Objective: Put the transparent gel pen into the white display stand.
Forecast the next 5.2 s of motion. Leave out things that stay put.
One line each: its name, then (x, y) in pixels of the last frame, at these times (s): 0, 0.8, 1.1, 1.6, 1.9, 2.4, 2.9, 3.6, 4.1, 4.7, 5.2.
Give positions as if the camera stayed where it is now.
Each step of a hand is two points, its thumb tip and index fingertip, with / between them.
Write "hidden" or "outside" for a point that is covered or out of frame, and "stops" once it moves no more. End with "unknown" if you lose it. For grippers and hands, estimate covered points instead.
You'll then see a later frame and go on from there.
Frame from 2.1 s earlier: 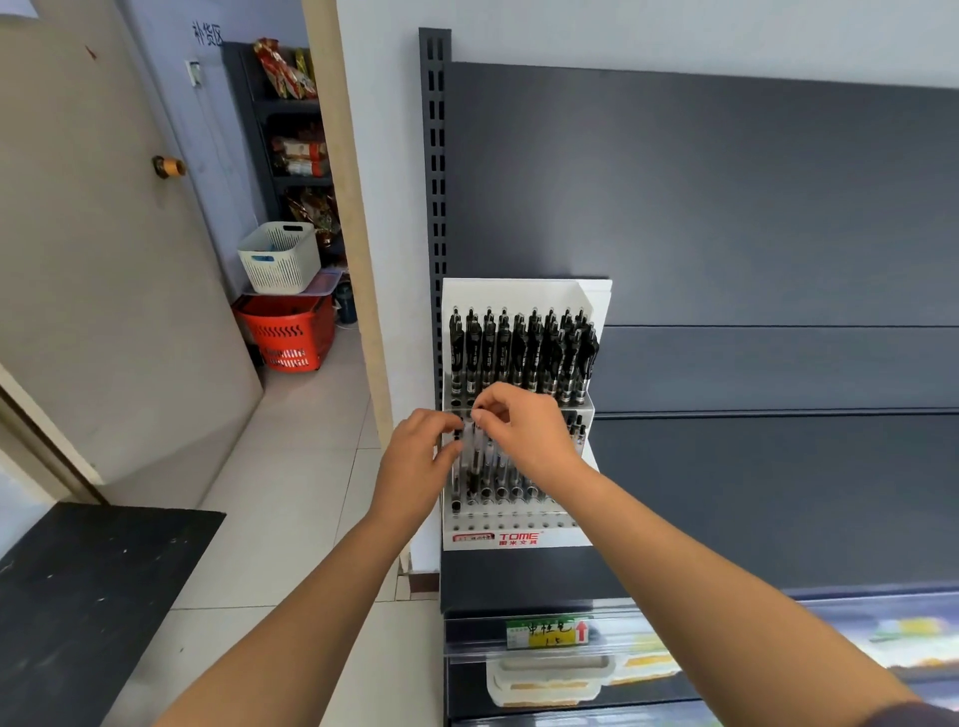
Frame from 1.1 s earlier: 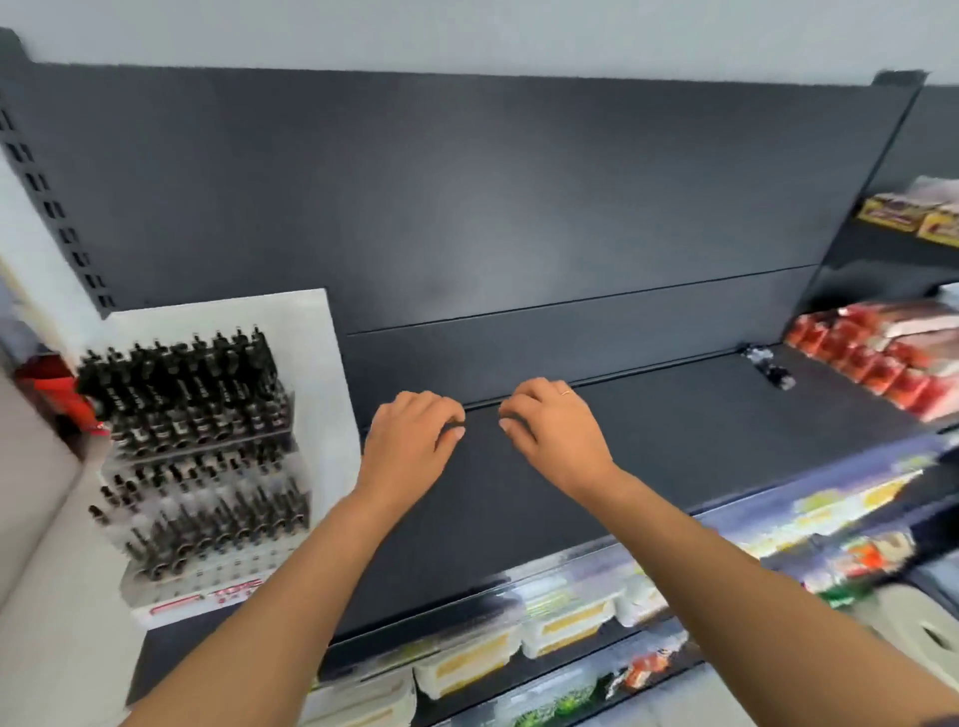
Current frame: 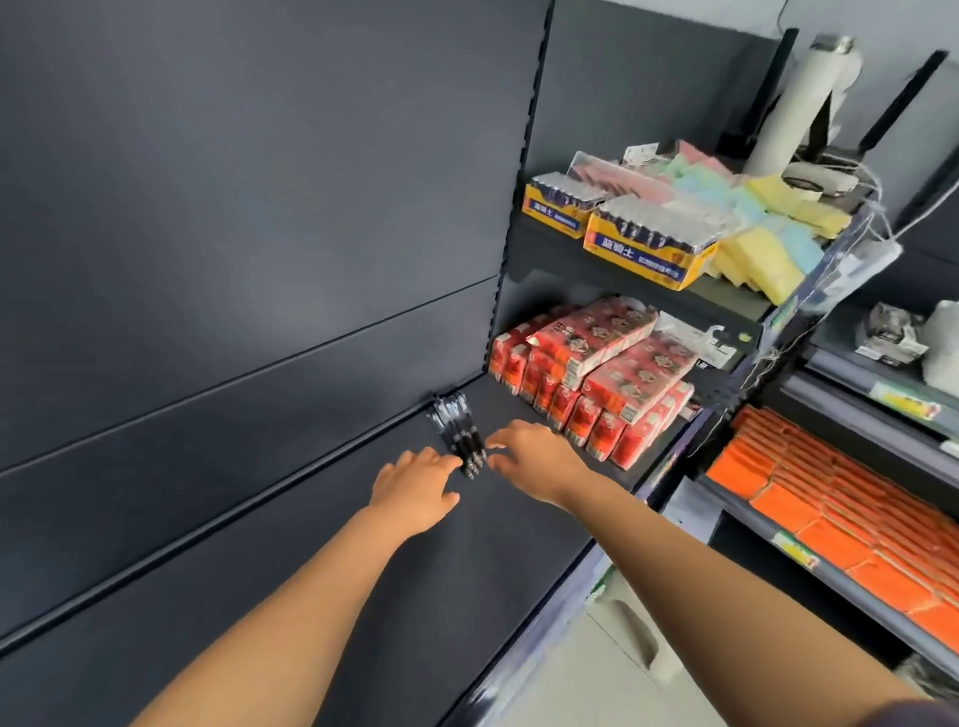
bunch of transparent gel pens: (456, 435) (428, 425) (411, 441) (323, 488) (195, 583) outside hidden hidden hidden hidden hidden
left hand: (455, 488)/(459, 453) (429, 467)/(408, 441) (402, 487)/(379, 444) (312, 474)/(333, 480) (200, 551)/(222, 540) outside unknown
right hand: (490, 454)/(486, 441) (446, 430)/(451, 418) (450, 441)/(430, 418) (348, 487)/(354, 486) (215, 591)/(242, 595) outside unknown

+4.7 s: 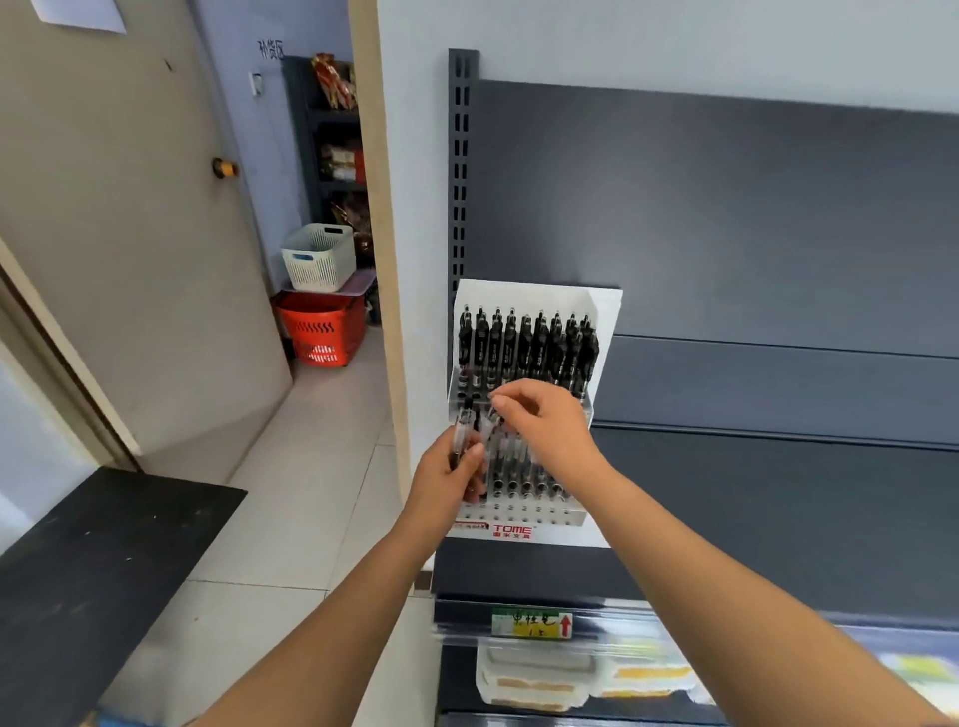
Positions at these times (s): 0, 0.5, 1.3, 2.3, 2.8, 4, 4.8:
bunch of transparent gel pens: (466, 436) (454, 443) (467, 452) (483, 434) (496, 441) (531, 453) hidden
left hand: (477, 442)/(486, 447) (466, 445)/(477, 444) (474, 458)/(482, 449) (502, 436)/(506, 445) (496, 448)/(502, 450) (522, 433)/(526, 423) (723, 454)/(723, 449)
right hand: (495, 395)/(486, 395) (519, 387)/(516, 392) (504, 411)/(503, 415) (530, 406)/(523, 406) (518, 425)/(521, 424) (539, 423)/(536, 425) (747, 461)/(733, 449)

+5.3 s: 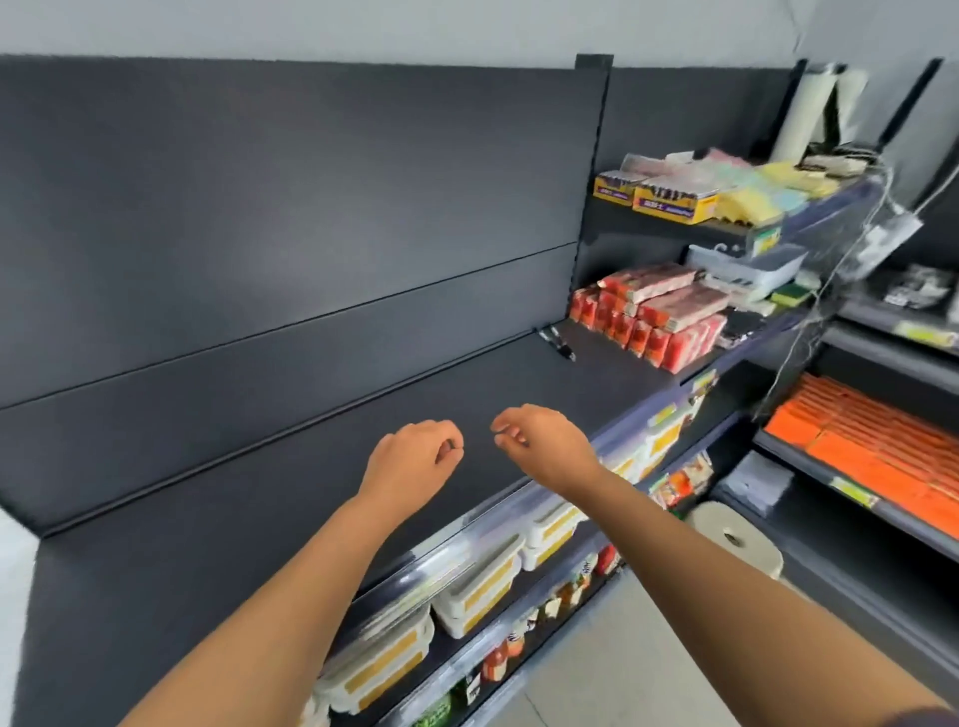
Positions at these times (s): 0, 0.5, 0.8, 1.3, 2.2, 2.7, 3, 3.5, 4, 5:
pair of transparent gel pens: (557, 342) (557, 342) (557, 342) (557, 355) (358, 467) outside outside outside outside outside
left hand: (456, 442)/(458, 445) (547, 358)/(547, 352) (557, 345)/(553, 335) (556, 347)/(533, 331) (358, 461)/(366, 462) outside outside outside outside outside
right hand: (497, 431)/(489, 426) (587, 346)/(582, 347) (589, 329)/(583, 333) (556, 338)/(554, 328) (354, 454)/(360, 448) outside outside outside outside outside

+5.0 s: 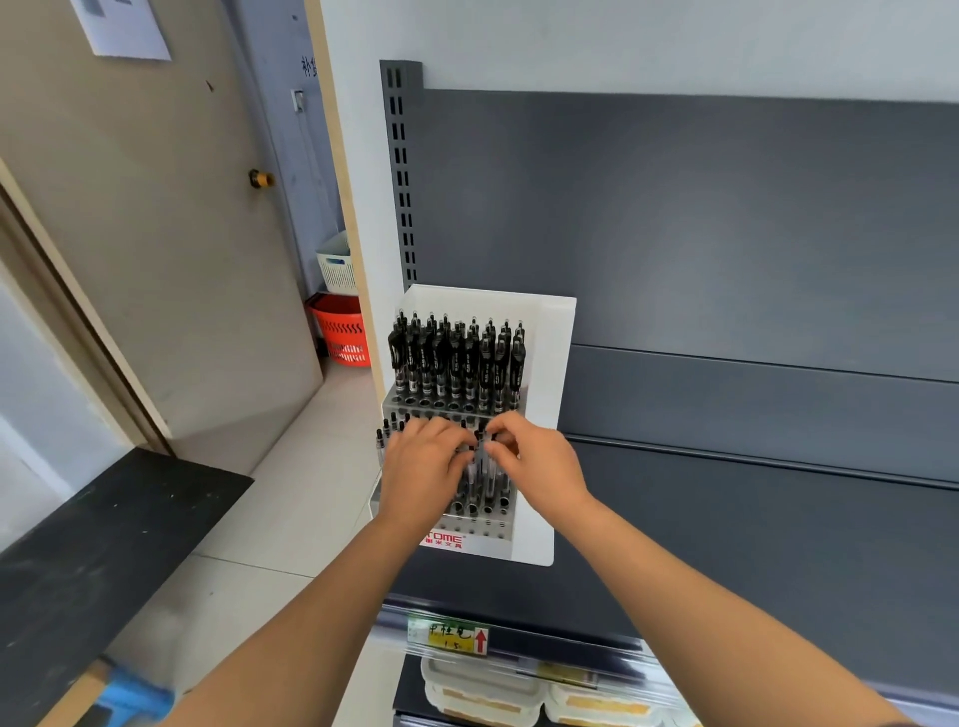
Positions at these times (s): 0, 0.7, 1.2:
left hand: (472, 444)/(474, 433) (465, 446)/(477, 434) (449, 438)/(460, 431)

